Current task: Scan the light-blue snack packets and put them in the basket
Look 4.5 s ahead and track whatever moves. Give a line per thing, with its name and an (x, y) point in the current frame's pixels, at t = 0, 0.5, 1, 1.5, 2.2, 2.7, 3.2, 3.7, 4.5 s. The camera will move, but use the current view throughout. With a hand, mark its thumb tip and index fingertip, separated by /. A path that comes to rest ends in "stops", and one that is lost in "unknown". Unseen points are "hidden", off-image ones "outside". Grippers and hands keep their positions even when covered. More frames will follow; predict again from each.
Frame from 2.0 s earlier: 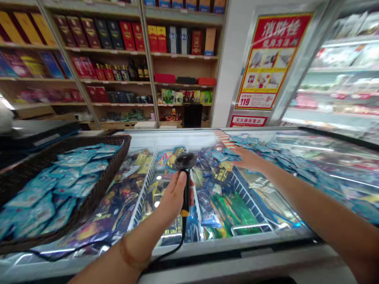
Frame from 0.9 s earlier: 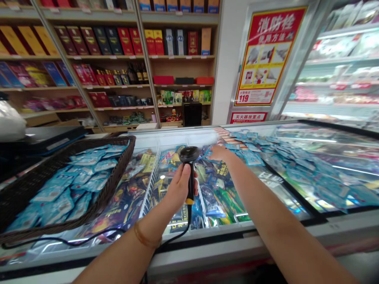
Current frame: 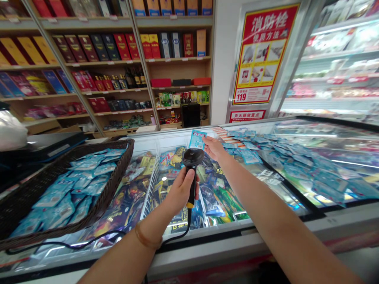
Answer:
black and yellow barcode scanner: (192, 170) (195, 172) (179, 165) (86, 164) (155, 159) (176, 169) (182, 171) (198, 176) (200, 176)
light-blue snack packet: (197, 140) (197, 141) (197, 146) (131, 148) (112, 156) stops
light-blue snack packet: hidden hidden hidden hidden hidden hidden (231, 148) (208, 145) (206, 144)
left hand: (196, 168)/(195, 177) (200, 170)/(197, 179) (179, 158)/(183, 169) (71, 146)/(95, 159) (150, 146)/(160, 158) (176, 161)/(179, 170) (182, 164)/(187, 171) (198, 172)/(201, 183) (203, 174)/(201, 182)
right hand: (198, 137)/(201, 139) (197, 137)/(201, 139) (199, 143)/(199, 142) (136, 145)/(137, 142) (193, 152)/(188, 148) (238, 150)/(239, 149) (225, 145)/(230, 144) (205, 141)/(209, 140) (204, 140)/(203, 141)

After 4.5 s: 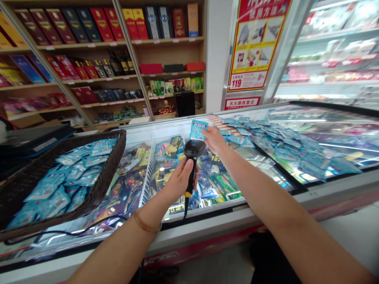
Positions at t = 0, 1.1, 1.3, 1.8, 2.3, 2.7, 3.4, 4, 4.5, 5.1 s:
black and yellow barcode scanner: (193, 161) (71, 154) (131, 144) (173, 154) (180, 157) (191, 159) (196, 160) (124, 146) (79, 158) (169, 148)
light-blue snack packet: (199, 131) (122, 143) (102, 146) (102, 146) (102, 146) (102, 146) (102, 146) hidden hidden hidden
light-blue snack packet: hidden hidden hidden hidden (216, 139) (203, 129) (200, 129) (157, 141) (130, 143) (92, 147)
left hand: (195, 158)/(195, 167) (48, 140)/(78, 150) (120, 129)/(137, 143) (171, 143)/(178, 153) (181, 148)/(184, 158) (191, 153)/(194, 163) (196, 156)/(199, 167) (118, 134)/(130, 147) (66, 145)/(88, 156) (171, 139)/(173, 149)

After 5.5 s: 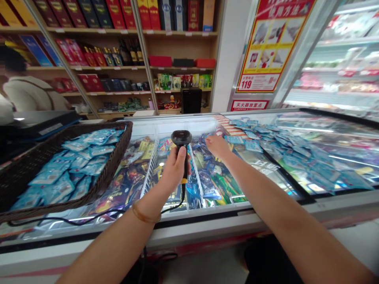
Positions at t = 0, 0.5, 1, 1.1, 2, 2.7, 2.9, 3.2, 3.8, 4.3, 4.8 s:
black and yellow barcode scanner: (182, 150) (187, 151) (197, 155) (198, 155) (202, 158) (199, 156) (169, 146) (75, 140) (76, 150) (174, 146) (185, 155)
light-blue snack packet: (210, 138) (207, 139) (216, 128) (215, 129) (208, 129) (207, 129) (198, 141) (148, 131) (90, 138) hidden hidden
left hand: (187, 145)/(185, 154) (192, 147)/(189, 156) (201, 153)/(197, 162) (202, 153)/(198, 162) (204, 155)/(202, 166) (203, 154)/(200, 164) (167, 134)/(174, 148) (51, 120)/(77, 134) (51, 134)/(79, 146) (169, 133)/(177, 146) (184, 144)/(188, 156)
right hand: (207, 140)/(206, 141) (208, 142)/(211, 137) (210, 129)/(214, 127) (212, 128)/(214, 126) (207, 126)/(210, 131) (205, 128)/(210, 132) (197, 135)/(202, 137) (157, 130)/(160, 128) (137, 130)/(139, 125) (211, 138)/(213, 131) (218, 140)/(220, 136)

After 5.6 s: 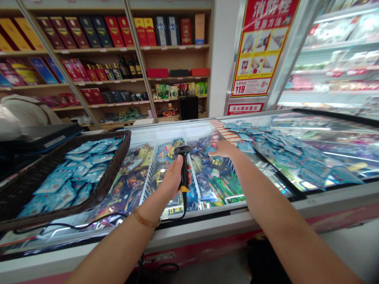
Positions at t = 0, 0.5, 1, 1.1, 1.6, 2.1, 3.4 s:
black and yellow barcode scanner: (184, 162) (185, 162) (187, 162) (187, 162) (189, 162) (197, 163) (62, 160)
light-blue snack packet: hidden (215, 151) (204, 143) (205, 141) (203, 144) (204, 134) (107, 136)
left hand: (184, 151)/(187, 164) (187, 152)/(189, 164) (187, 152)/(190, 164) (188, 153)/(190, 164) (190, 155)/(192, 165) (201, 163)/(199, 171) (41, 146)/(64, 155)
right hand: (208, 155)/(214, 147) (208, 143)/(213, 142) (204, 143)/(205, 142) (207, 141)/(207, 141) (200, 143)/(204, 143) (205, 131)/(208, 136) (118, 131)/(118, 129)

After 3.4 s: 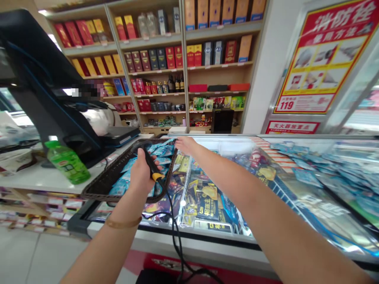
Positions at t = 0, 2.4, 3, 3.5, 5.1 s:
black and yellow barcode scanner: (148, 158) (262, 181) (265, 184) (224, 164) (229, 166)
light-blue snack packet: hidden hidden (268, 153) (251, 163) hidden
left hand: (140, 145)/(150, 154) (273, 182)/(259, 189) (274, 185)/(261, 192) (226, 153)/(227, 166) (234, 159)/(231, 168)

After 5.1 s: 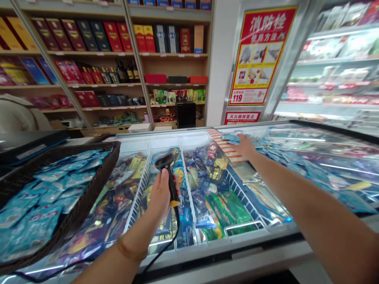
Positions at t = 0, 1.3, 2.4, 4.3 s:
black and yellow barcode scanner: (168, 173) (177, 178) stops
bunch of light-blue snack packets: (236, 140) (239, 143) (222, 162) (222, 162)
left hand: (169, 166)/(173, 174) (176, 174)/(181, 182) stops
right hand: (229, 146)/(236, 136) (241, 142)/(242, 143) (249, 161)/(242, 153) (268, 151)/(265, 154)

